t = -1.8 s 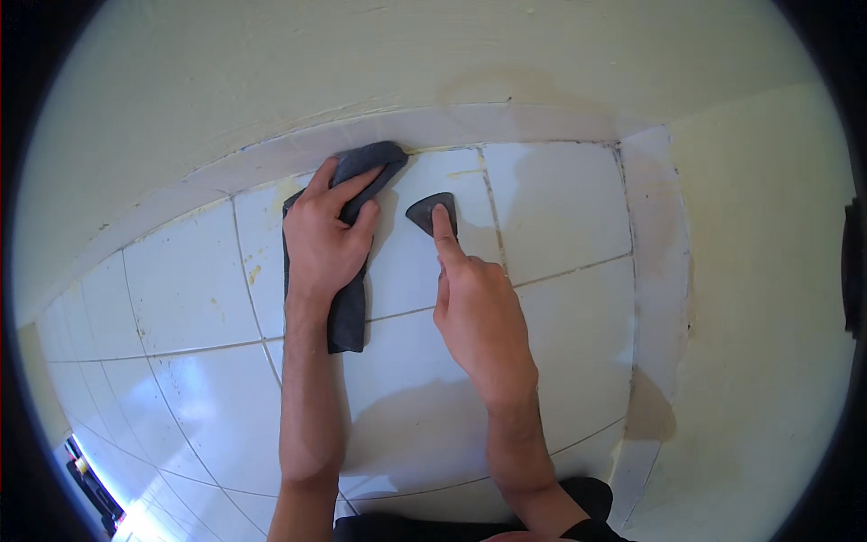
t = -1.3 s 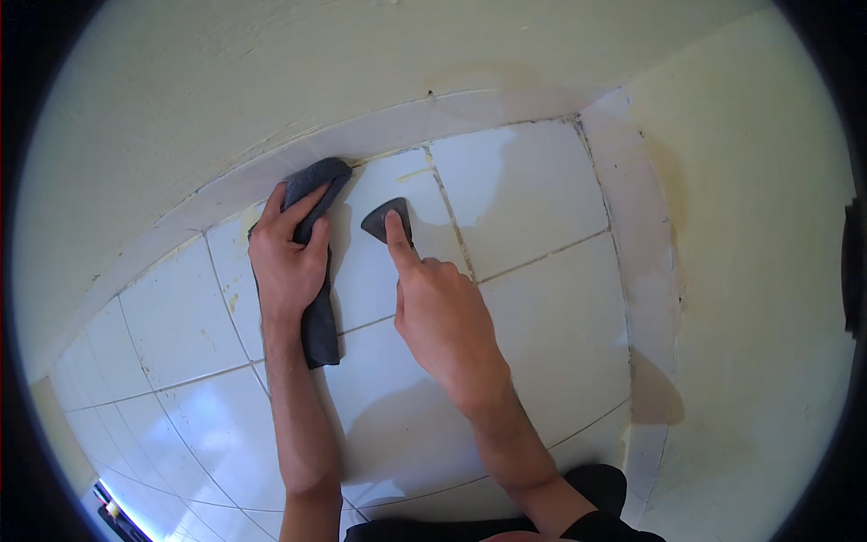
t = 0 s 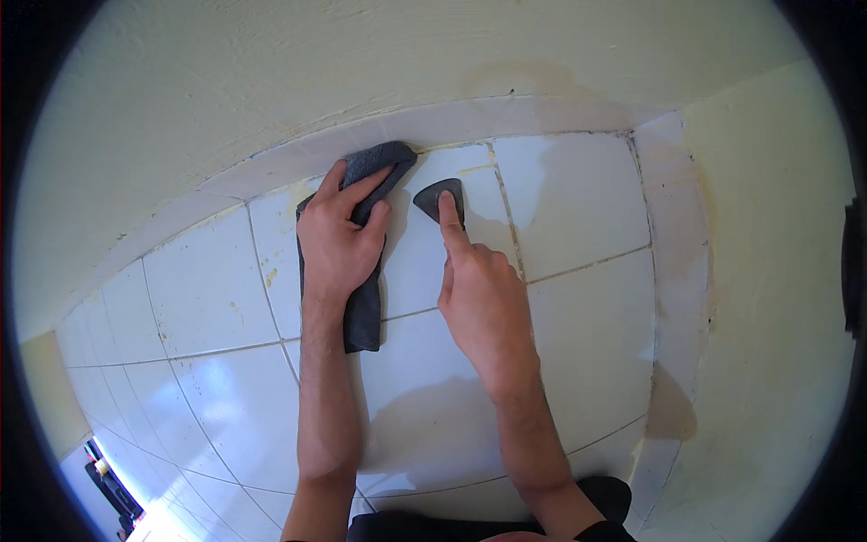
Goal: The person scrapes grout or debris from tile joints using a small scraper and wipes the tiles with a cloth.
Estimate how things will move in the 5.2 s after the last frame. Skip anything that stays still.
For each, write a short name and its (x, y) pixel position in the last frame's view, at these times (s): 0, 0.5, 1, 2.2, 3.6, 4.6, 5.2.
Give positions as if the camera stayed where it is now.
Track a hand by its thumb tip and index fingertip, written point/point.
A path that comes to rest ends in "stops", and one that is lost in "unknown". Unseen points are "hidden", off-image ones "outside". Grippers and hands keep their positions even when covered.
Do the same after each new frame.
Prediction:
dark gray cloth: (362, 213) (363, 224) (375, 224) (385, 206) (403, 220) (360, 217) (356, 217)
small metal scraper: (450, 220) (523, 244) (552, 223) (558, 186) (599, 192) (477, 221) (479, 220)
left hand: (377, 204)/(379, 167) (403, 207)/(403, 179) (441, 219)/(453, 180) (456, 193)/(462, 160) (496, 215)/(504, 186) (394, 194)/(407, 164) (392, 193)/(406, 171)
right hand: (455, 269)/(452, 203) (537, 279)/(516, 232) (572, 245)/(528, 197) (555, 205)/(533, 203) (601, 202)/(603, 165) (483, 245)/(467, 198) (478, 240)/(471, 200)

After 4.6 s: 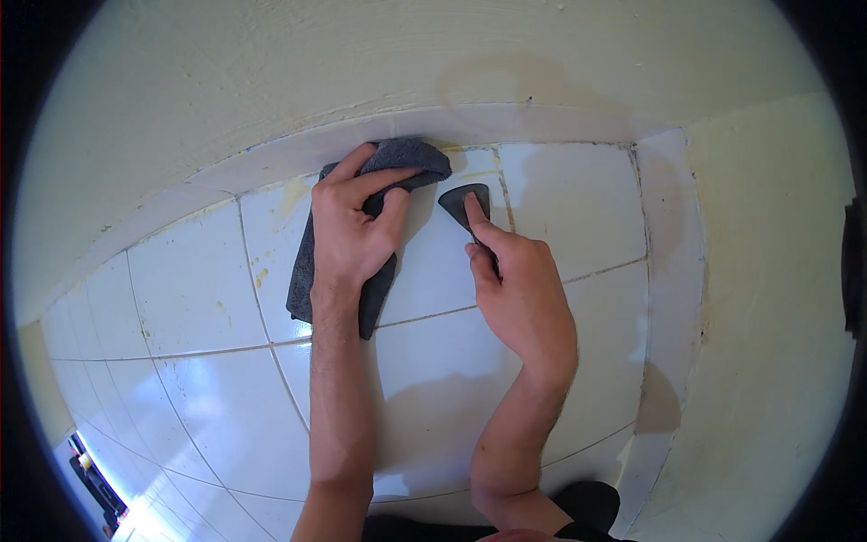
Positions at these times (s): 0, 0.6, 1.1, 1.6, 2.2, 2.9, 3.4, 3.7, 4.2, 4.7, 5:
small metal scraper: (477, 226) (479, 225) (473, 222) (467, 218) (469, 218) (465, 219) (464, 220) (464, 219) (461, 213) (475, 219) (478, 219)
left hand: (393, 194)/(408, 165) (391, 193)/(407, 171) (381, 193)/(391, 183) (376, 193)/(381, 189) (378, 193)/(387, 186) stops
right hand: (482, 251)/(467, 203) (478, 247)/(472, 204) (475, 241)/(467, 198) (461, 235)/(460, 191) (465, 234)/(464, 195) (463, 230)/(462, 194) (458, 239)/(460, 200) (457, 233)/(460, 195) (454, 230)/(456, 195) (471, 227)/(468, 193) (475, 231)/(473, 200)

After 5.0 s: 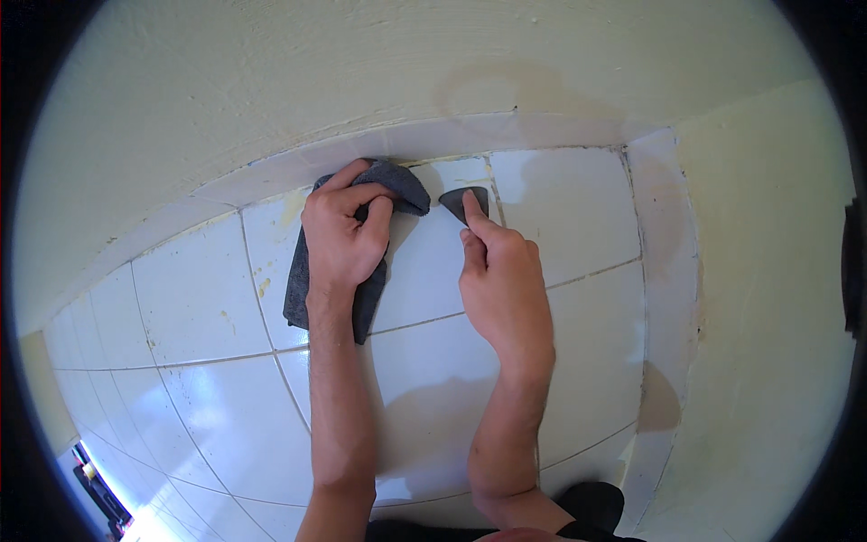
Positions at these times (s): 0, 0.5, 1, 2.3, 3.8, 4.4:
dark gray cloth: (345, 228) (345, 228) (347, 226) (345, 227) (403, 227) (199, 340)
small metal scraper: (473, 226) (472, 230) (480, 229) (488, 216) (601, 206) (586, 203)
left hand: (378, 202)/(388, 195) (375, 201)/(385, 192) (377, 201)/(387, 194) (379, 200)/(391, 191) (477, 214)/(484, 181) (160, 325)/(148, 297)
right hand: (471, 237)/(468, 208) (470, 246)/(467, 217) (479, 242)/(473, 214) (485, 222)/(483, 194) (594, 205)/(602, 177) (574, 202)/(588, 170)

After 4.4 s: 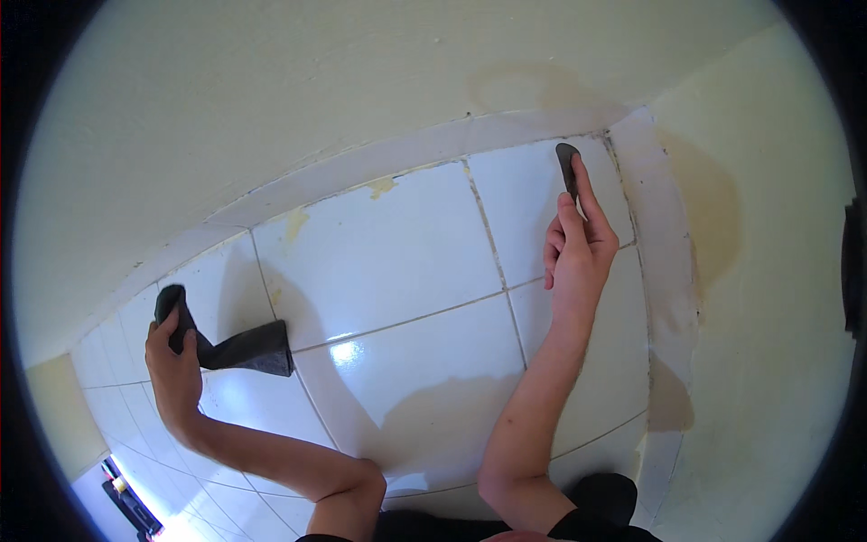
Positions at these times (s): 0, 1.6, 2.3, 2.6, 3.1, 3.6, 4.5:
dark gray cloth: (224, 346) (358, 233) stops
small metal scraper: (572, 194) (482, 213) (476, 208) (477, 209) (476, 209) (476, 209) (491, 233)
left hand: (188, 333)/(176, 309) (386, 212)/(398, 197) stops
right hand: (558, 195)/(572, 162) (478, 226)/(475, 189) (471, 213)/(471, 182) (471, 214)/(473, 184) (471, 217)/(471, 186) (469, 218)/(469, 190) (485, 247)/(482, 204)

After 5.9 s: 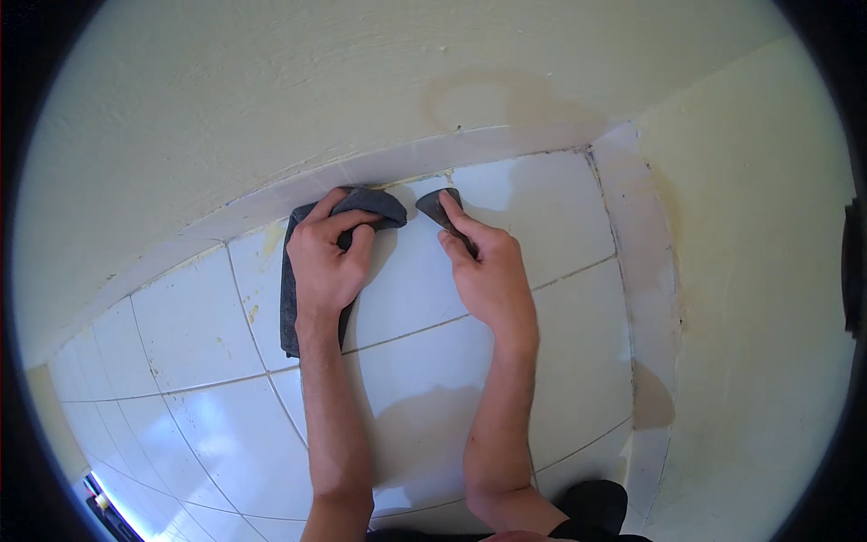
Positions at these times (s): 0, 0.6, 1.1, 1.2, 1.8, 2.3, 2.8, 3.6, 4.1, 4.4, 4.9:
dark gray cloth: (332, 248) (331, 248) (331, 248) (331, 249) (330, 248) (342, 250) (348, 244) (355, 254) (375, 254) (370, 245) (362, 254)
small metal scraper: (451, 226) (452, 229) (451, 230) (450, 229) (446, 219) (559, 210) (555, 208) (553, 206) (555, 206) (517, 214) (476, 209)
left hand: (358, 231)/(371, 215) (361, 228)/(373, 212) (362, 227)/(374, 211) (360, 227)/(372, 211) (358, 230)/(368, 213) (393, 233)/(400, 218) (401, 233)/(405, 196) (405, 238)/(405, 202) (455, 229)/(449, 196) (372, 225)/(374, 201) (356, 224)/(369, 202)
right hand: (450, 239)/(449, 204) (448, 237)/(449, 207) (446, 234)/(448, 202) (446, 238)/(447, 208) (443, 230)/(444, 201) (537, 218)/(545, 181) (542, 215)/(554, 173) (537, 209)/(552, 167) (542, 209)/(556, 167) (513, 224)/(532, 177) (466, 219)/(481, 204)

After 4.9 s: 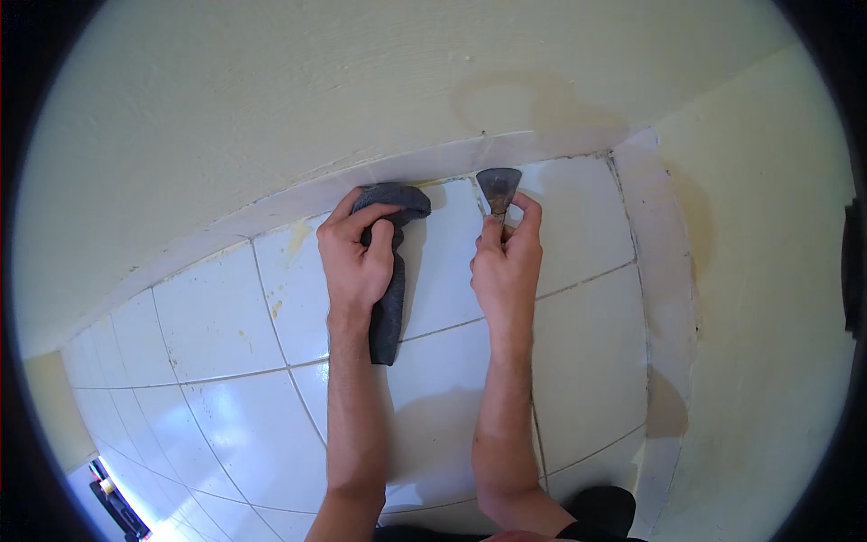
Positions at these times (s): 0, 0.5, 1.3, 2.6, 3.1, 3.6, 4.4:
dark gray cloth: (386, 253) (375, 251) (377, 252) (316, 262) (424, 253) (344, 305) (394, 261)
small metal scraper: (499, 211) (500, 212) (500, 215) (452, 231) (599, 222) (591, 222) (573, 216)
left hand: (381, 224)/(394, 203) (364, 226)/(376, 204) (366, 227)/(375, 207) (282, 255)/(285, 228) (505, 246)/(509, 215) (314, 246)/(316, 230) (480, 246)/(495, 220)
right hand: (489, 222)/(504, 207) (491, 221)/(507, 208) (491, 216)/(507, 206) (453, 235)/(450, 229) (609, 228)/(597, 209) (599, 225)/(589, 209) (580, 218)/(567, 202)

